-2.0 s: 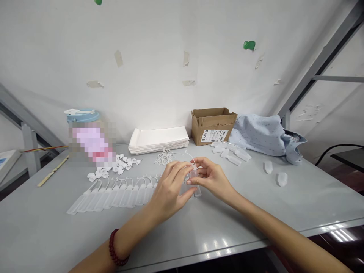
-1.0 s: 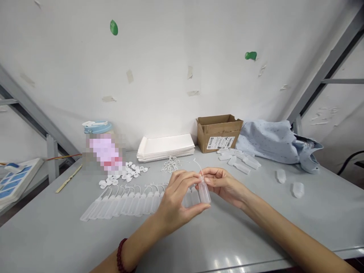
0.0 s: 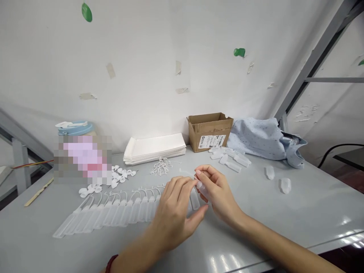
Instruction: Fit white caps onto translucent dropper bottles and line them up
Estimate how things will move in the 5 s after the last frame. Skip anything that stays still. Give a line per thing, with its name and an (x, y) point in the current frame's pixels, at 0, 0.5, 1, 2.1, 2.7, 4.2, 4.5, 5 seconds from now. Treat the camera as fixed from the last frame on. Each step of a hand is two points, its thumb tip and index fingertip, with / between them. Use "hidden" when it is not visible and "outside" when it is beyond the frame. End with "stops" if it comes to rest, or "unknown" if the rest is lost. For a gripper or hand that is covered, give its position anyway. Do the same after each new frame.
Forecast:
translucent dropper bottle: (202, 190) (198, 191) (194, 196) (200, 192) (201, 196) (198, 201) stops
white cap with thin nozzle: (197, 182) (191, 180) (190, 180) (196, 181) (197, 187) stops
left hand: (201, 202)/(201, 183) (196, 197)/(195, 178) (187, 195)/(192, 175) (201, 199)/(200, 182) (205, 205)/(200, 190) (151, 172)/(154, 172) (150, 173)/(152, 175) (146, 173)/(148, 173)
right hand: (196, 170)/(197, 174) (194, 173)/(193, 176) (190, 179)/(184, 180) (199, 188)/(196, 191) (204, 188)/(206, 195) (219, 166)/(219, 168) (231, 164)/(232, 162) (231, 168)/(231, 169)

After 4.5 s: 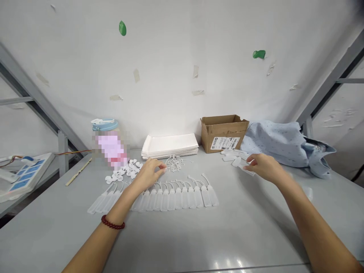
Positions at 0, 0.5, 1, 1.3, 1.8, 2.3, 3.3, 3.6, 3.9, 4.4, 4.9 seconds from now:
translucent dropper bottle: (247, 170) (244, 169) (198, 181) (198, 183) (195, 183) (194, 185) (196, 186) (197, 187) (196, 186) (202, 186) (220, 181)
white cap with thin nozzle: hidden (161, 167) (186, 180) (187, 180) (191, 183) (190, 182) (193, 180) (193, 181) (193, 180) (199, 177) (214, 171)
left hand: (165, 168)/(166, 170) (162, 168)/(164, 168) (184, 180)/(185, 182) (187, 181)/(192, 185) (190, 181)/(190, 183) (190, 181)/(190, 182) (191, 182)/(192, 180) (193, 181)/(192, 181) (192, 182)/(192, 180) (201, 195)/(202, 177) (223, 188)/(220, 177)
right hand: (245, 167)/(246, 165) (244, 172)/(245, 172) (197, 184)/(197, 180) (197, 187)/(195, 181) (198, 187)/(193, 180) (195, 187)/(196, 184) (193, 192)/(190, 179) (192, 194)/(190, 182) (195, 189)/(189, 178) (199, 181)/(195, 175) (213, 173)/(216, 177)

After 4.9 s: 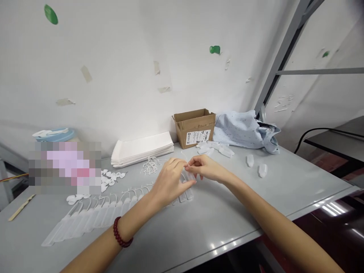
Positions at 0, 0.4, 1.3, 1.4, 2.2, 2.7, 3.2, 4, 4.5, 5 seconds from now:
translucent dropper bottle: (188, 175) (195, 185) (195, 189) (195, 189) (195, 185) (194, 185) (194, 187) (195, 189) (195, 187) (199, 187)
white cap with thin nozzle: (186, 165) (191, 177) (192, 181) (192, 181) (192, 176) (191, 175) (191, 179) (192, 181) (193, 179) (196, 179)
left hand: (195, 180)/(192, 170) (201, 191)/(195, 180) (198, 196)/(194, 184) (198, 197)/(194, 184) (197, 191)/(196, 179) (194, 190)/(195, 178) (195, 195)/(195, 182) (195, 197)/(195, 183) (196, 195)/(195, 183) (176, 181)/(172, 173)
right hand: (185, 168)/(189, 171) (197, 179)/(198, 183) (198, 182)/(198, 184) (197, 182)/(198, 184) (196, 179)/(198, 183) (192, 179)/(194, 179) (196, 186)/(195, 184) (198, 186)/(195, 182) (197, 185)/(196, 181) (198, 183)/(197, 177)

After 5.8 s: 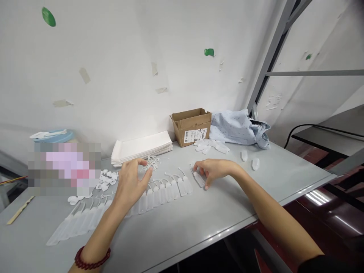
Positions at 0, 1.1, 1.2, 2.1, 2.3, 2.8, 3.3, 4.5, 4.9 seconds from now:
translucent dropper bottle: (199, 180) (193, 185) stops
translucent dropper bottle: (206, 151) (206, 151) (206, 151) (207, 149) (206, 152) (204, 155) (205, 154) (174, 174) (173, 174)
white cap with thin nozzle: hidden hidden hidden (141, 159) (139, 160) (135, 161) (140, 162) (170, 174) (171, 171)
left hand: (151, 167)/(148, 166) (140, 169)/(143, 170) (140, 168)/(143, 169) (139, 162)/(141, 166) (136, 159)/(139, 162) (134, 160)/(137, 161) (140, 160)/(142, 163) (171, 171)/(171, 181) (171, 170)/(170, 179)
right hand: (206, 191)/(194, 172) (205, 194)/(191, 171) (206, 191)/(193, 169) (208, 154)/(204, 150) (209, 155)/(204, 151) (207, 159)/(202, 155) (207, 157)/(203, 156) (173, 181)/(171, 172) (173, 181)/(172, 173)

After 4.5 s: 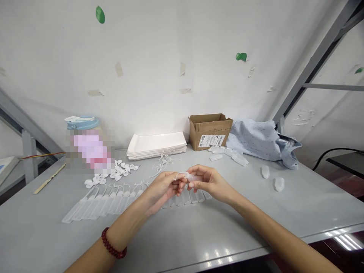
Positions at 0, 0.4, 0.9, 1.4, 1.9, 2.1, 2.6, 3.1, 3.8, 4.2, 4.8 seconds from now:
translucent dropper bottle: (193, 178) (193, 178) (193, 177) (194, 176) (199, 172) (206, 180) (212, 190) (210, 190) (211, 190) (214, 190) (211, 189)
white cap with thin nozzle: (185, 177) (187, 174) (191, 172) (192, 169) (197, 165) (201, 170) (208, 180) stops
left hand: (187, 174)/(186, 184) (187, 173)/(185, 182) (185, 179)/(192, 173) (184, 181)/(195, 173) (200, 179)/(202, 166) (208, 184)/(206, 172) (214, 196)/(211, 187) (215, 198)/(210, 189) (214, 198)/(213, 188) (216, 197)/(215, 187) (213, 196)/(213, 187)
right hand: (189, 185)/(186, 175) (189, 185)/(187, 176) (189, 183)/(190, 174) (188, 185)/(192, 171) (193, 171)/(199, 168) (202, 172)/(206, 175) (212, 184)/(216, 187) (213, 185)/(216, 188) stops

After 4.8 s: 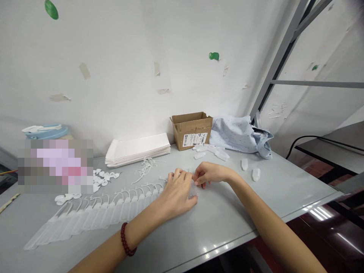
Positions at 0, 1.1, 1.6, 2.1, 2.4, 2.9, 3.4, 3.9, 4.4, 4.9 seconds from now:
left hand: (195, 195)/(195, 186) (167, 183)/(162, 173) (148, 168)/(142, 163) (133, 176)/(136, 179) (139, 175)/(142, 175) (134, 169)/(137, 170) (134, 165)/(136, 165) (133, 164)/(137, 164) (127, 166)/(133, 165) (131, 160)/(133, 160)
right hand: (197, 185)/(198, 186) (204, 203)/(191, 179) (198, 203)/(190, 184) (200, 204)/(190, 181) (199, 173)/(197, 163) (201, 160)/(197, 155) (196, 161)/(197, 159) (202, 160)/(198, 158) (203, 159)/(198, 155) (193, 159)/(191, 156)

